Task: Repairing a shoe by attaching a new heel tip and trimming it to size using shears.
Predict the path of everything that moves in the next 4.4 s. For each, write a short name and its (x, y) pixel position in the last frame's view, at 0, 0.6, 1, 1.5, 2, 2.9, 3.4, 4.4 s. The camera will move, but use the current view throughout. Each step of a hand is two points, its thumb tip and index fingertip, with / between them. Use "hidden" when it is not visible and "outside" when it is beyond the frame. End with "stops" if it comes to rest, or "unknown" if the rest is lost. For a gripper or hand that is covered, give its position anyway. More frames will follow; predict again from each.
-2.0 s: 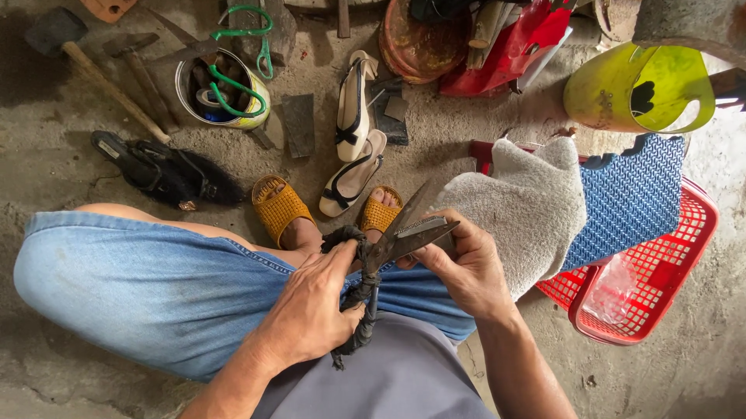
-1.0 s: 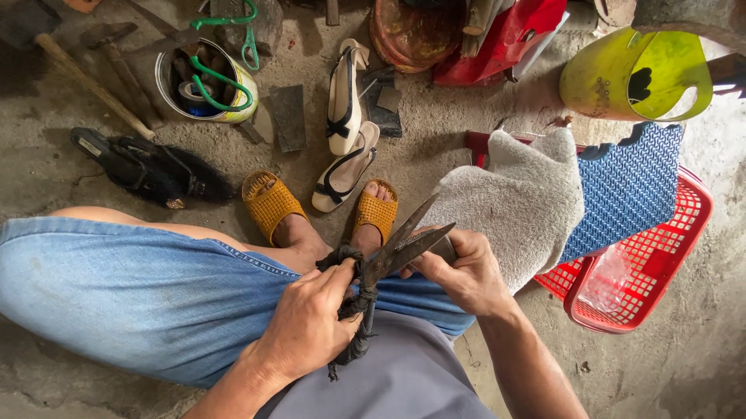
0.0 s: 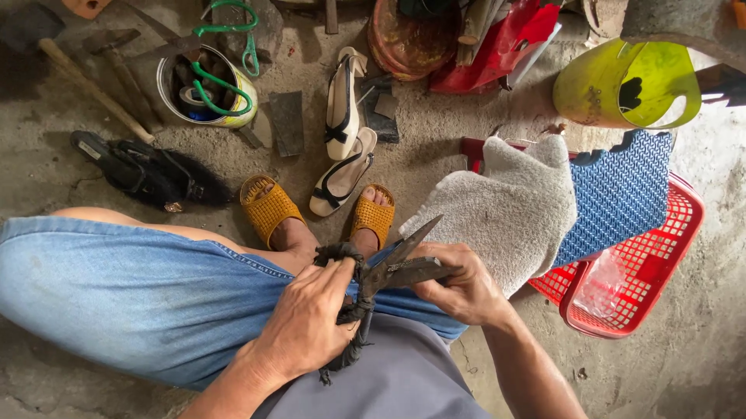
large metal shears with cloth-wrapped handles: (374, 277) (333, 251) (352, 247) (364, 247) (366, 253) (373, 265) stops
dark rubber heel tip: (422, 268) (432, 207) (414, 206) (407, 216) (413, 219) (418, 240) stops
left hand: (360, 322)/(352, 259) (344, 290)/(343, 260) (350, 293)/(348, 246) (356, 302)/(346, 237) (359, 295)/(351, 243) (362, 314)/(352, 249) (364, 301)/(361, 256) (365, 301)/(360, 244)
right hand: (407, 277)/(397, 279) (435, 201)/(417, 195) (408, 212)/(407, 200) (408, 230)/(407, 216) (409, 229)/(405, 220) (415, 256)/(408, 259) (419, 249)/(430, 265) (412, 255)/(406, 260)

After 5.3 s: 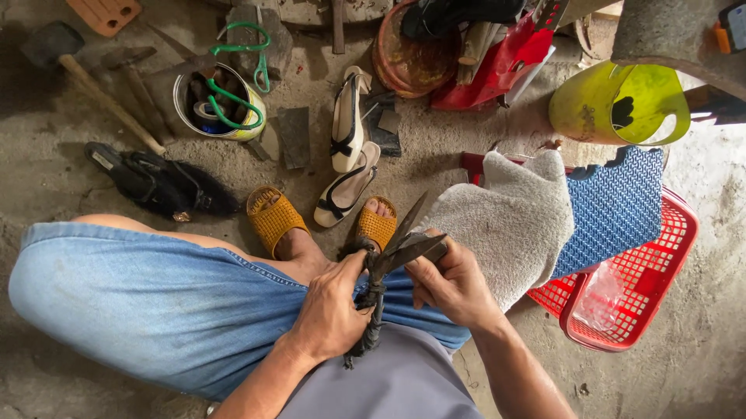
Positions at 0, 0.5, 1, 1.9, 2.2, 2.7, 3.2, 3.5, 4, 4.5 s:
large metal shears with cloth-wrapped handles: (380, 265) (382, 264) (382, 261) (381, 264) (387, 256) (383, 260) (384, 256) (384, 259) (384, 250) (381, 238)
dark rubber heel tip: (425, 248) (429, 239) (426, 243) (426, 247) (429, 239) (430, 242) (426, 248) (431, 243) (427, 239) (423, 218)
left hand: (369, 297)/(371, 254) (370, 295)/(369, 250) (369, 294)/(367, 246) (366, 297)/(367, 257) (377, 305)/(373, 244) (381, 292)/(370, 247) (380, 292)/(370, 237) (372, 289)/(368, 245) (377, 286)/(371, 236) (369, 269)/(372, 245)
right hand: (409, 260)/(407, 261) (414, 251)/(415, 253) (408, 257)/(406, 261) (409, 258)/(408, 258) (415, 254)/(413, 254) (412, 257)/(412, 257) (411, 264)/(403, 265) (415, 258)/(413, 258) (410, 251)/(413, 256) (408, 226)/(404, 222)

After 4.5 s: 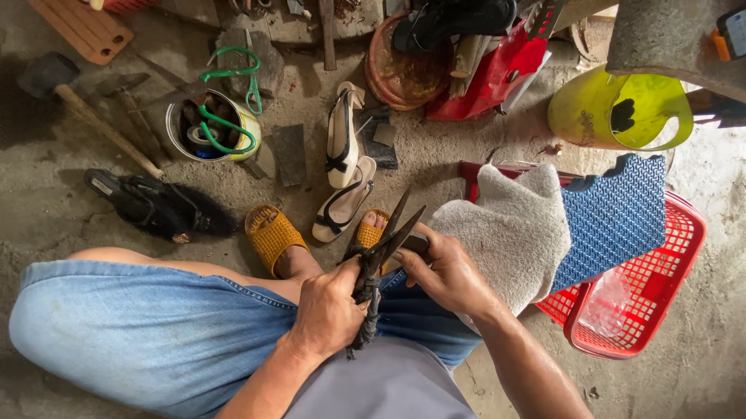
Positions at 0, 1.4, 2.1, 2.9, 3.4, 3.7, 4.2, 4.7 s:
large metal shears with cloth-wrapped handles: (373, 261) (287, 160) (286, 176) stops
dark rubber heel tip: (411, 244) (437, 152) (448, 150) (447, 179) (509, 303) (503, 309) (473, 300) (476, 287)
cream slingback shoe with black bow: (342, 137) (342, 137) (344, 131) (321, 226) (406, 335) (418, 350) (411, 362) (419, 340)
left hand: (362, 293)/(364, 269) (292, 181)/(270, 171) (350, 140)/(329, 134) (361, 265)/(348, 170) (434, 399)/(397, 358) (436, 416)/(428, 353) outside (433, 408)/(464, 381)
right hand: (396, 254)/(394, 248) (455, 151)/(432, 146) (473, 156)/(461, 154) (469, 177)/(471, 185) (513, 367)/(489, 303) (506, 378)/(485, 310) (500, 349)/(478, 300) (479, 325)/(469, 286)

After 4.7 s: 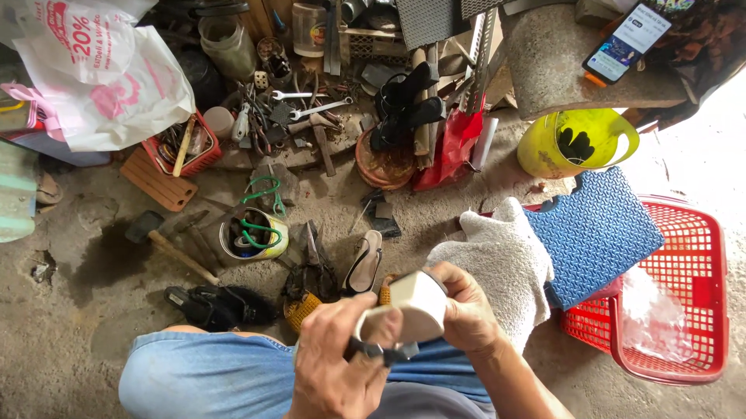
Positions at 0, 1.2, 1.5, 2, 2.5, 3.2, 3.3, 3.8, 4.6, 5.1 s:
dark rubber heel tip: (435, 280) (409, 266) (406, 261) (405, 258) (397, 258) (400, 257) (398, 256) (405, 242) (388, 267) (382, 259)
cream slingback shoe with black bow: (394, 324) (387, 329) (394, 328) (397, 320) (371, 312) (371, 298) (374, 305) (370, 300) (374, 288) (401, 274)
left hand: (389, 344)/(394, 310) (393, 340)/(349, 277) (394, 336)/(348, 277) (396, 335)/(347, 279) (385, 335)/(347, 273) (393, 329)/(357, 293) (389, 325)/(370, 301) (424, 344)/(417, 310) (376, 320)/(372, 295) (369, 309)/(352, 265)
right hand: (442, 307)/(432, 283) (396, 304)/(406, 266) (398, 302)/(404, 268) (399, 296)/(405, 270) (400, 292)/(403, 267) (412, 293)/(408, 273) (418, 293)/(410, 270) (438, 287)/(429, 252) (404, 320)/(409, 266) (396, 310)/(398, 264)

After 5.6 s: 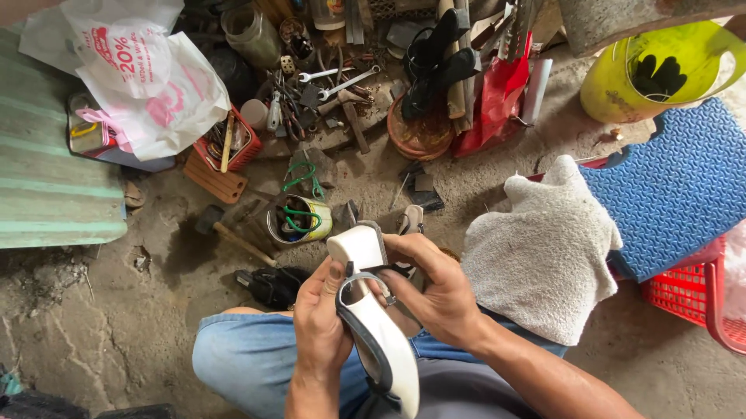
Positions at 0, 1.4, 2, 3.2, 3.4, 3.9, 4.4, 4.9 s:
dark rubber heel tip: (378, 236) (479, 148) (427, 164) (410, 199) (400, 239) (415, 264) (421, 254) (426, 250)
cream slingback shoe with black bow: (373, 314) (468, 223) (436, 207) (420, 243) (409, 279) (419, 307) (416, 298) (424, 293)
thin white pen with blue tip: (400, 190) (400, 190) (399, 186) (324, 236) (328, 306) (376, 348) (356, 327) (373, 341)
left hand: (335, 266)/(366, 263) (361, 225)/(356, 184) (394, 205)/(396, 208) (341, 232)/(340, 228) (352, 297)/(347, 284) (399, 341)/(397, 323) (373, 315)/(371, 303) (395, 329)/(393, 309)
right hand: (385, 271)/(378, 239) (496, 206)/(489, 159) (436, 192)/(429, 173) (405, 238)/(406, 200) (405, 288)/(406, 240) (416, 312)/(422, 261) (416, 305)/(425, 253) (423, 302)/(434, 249)

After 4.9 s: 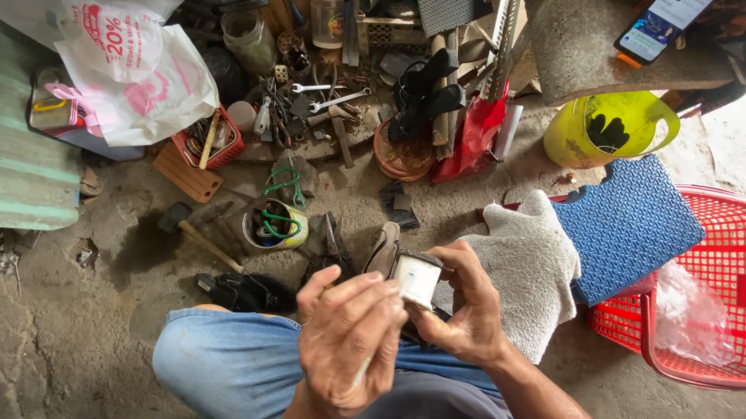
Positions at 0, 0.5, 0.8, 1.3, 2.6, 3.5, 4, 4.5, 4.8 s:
dark rubber heel tip: (421, 257) (424, 258) (426, 259) (437, 245) (432, 240) (434, 236) (429, 246) (415, 258) (415, 256)
cream slingback shoe with black bow: (416, 297) (418, 298) (419, 298) (432, 305) (437, 310) (438, 304) (421, 296) (413, 295) (411, 292)
thin white pen with blue tip: (380, 332) (381, 318) (382, 319) (394, 310) (406, 299) (399, 311) (376, 319) (398, 309) (389, 309)
left hand: (401, 321)/(399, 303) (398, 310)/(395, 294) (399, 312)/(397, 295) (406, 308)/(405, 295) (410, 300)/(419, 275) (409, 310)/(412, 288) (389, 315)/(393, 299) (411, 308)/(416, 290) (401, 304)/(407, 288)
right hand: (414, 305)/(428, 258) (414, 309)/(434, 260) (414, 310)/(435, 261) (450, 300)/(449, 252) (458, 281)/(446, 247) (457, 277)/(449, 243) (428, 295)/(436, 251) (411, 306)/(416, 258) (412, 303)/(419, 255)

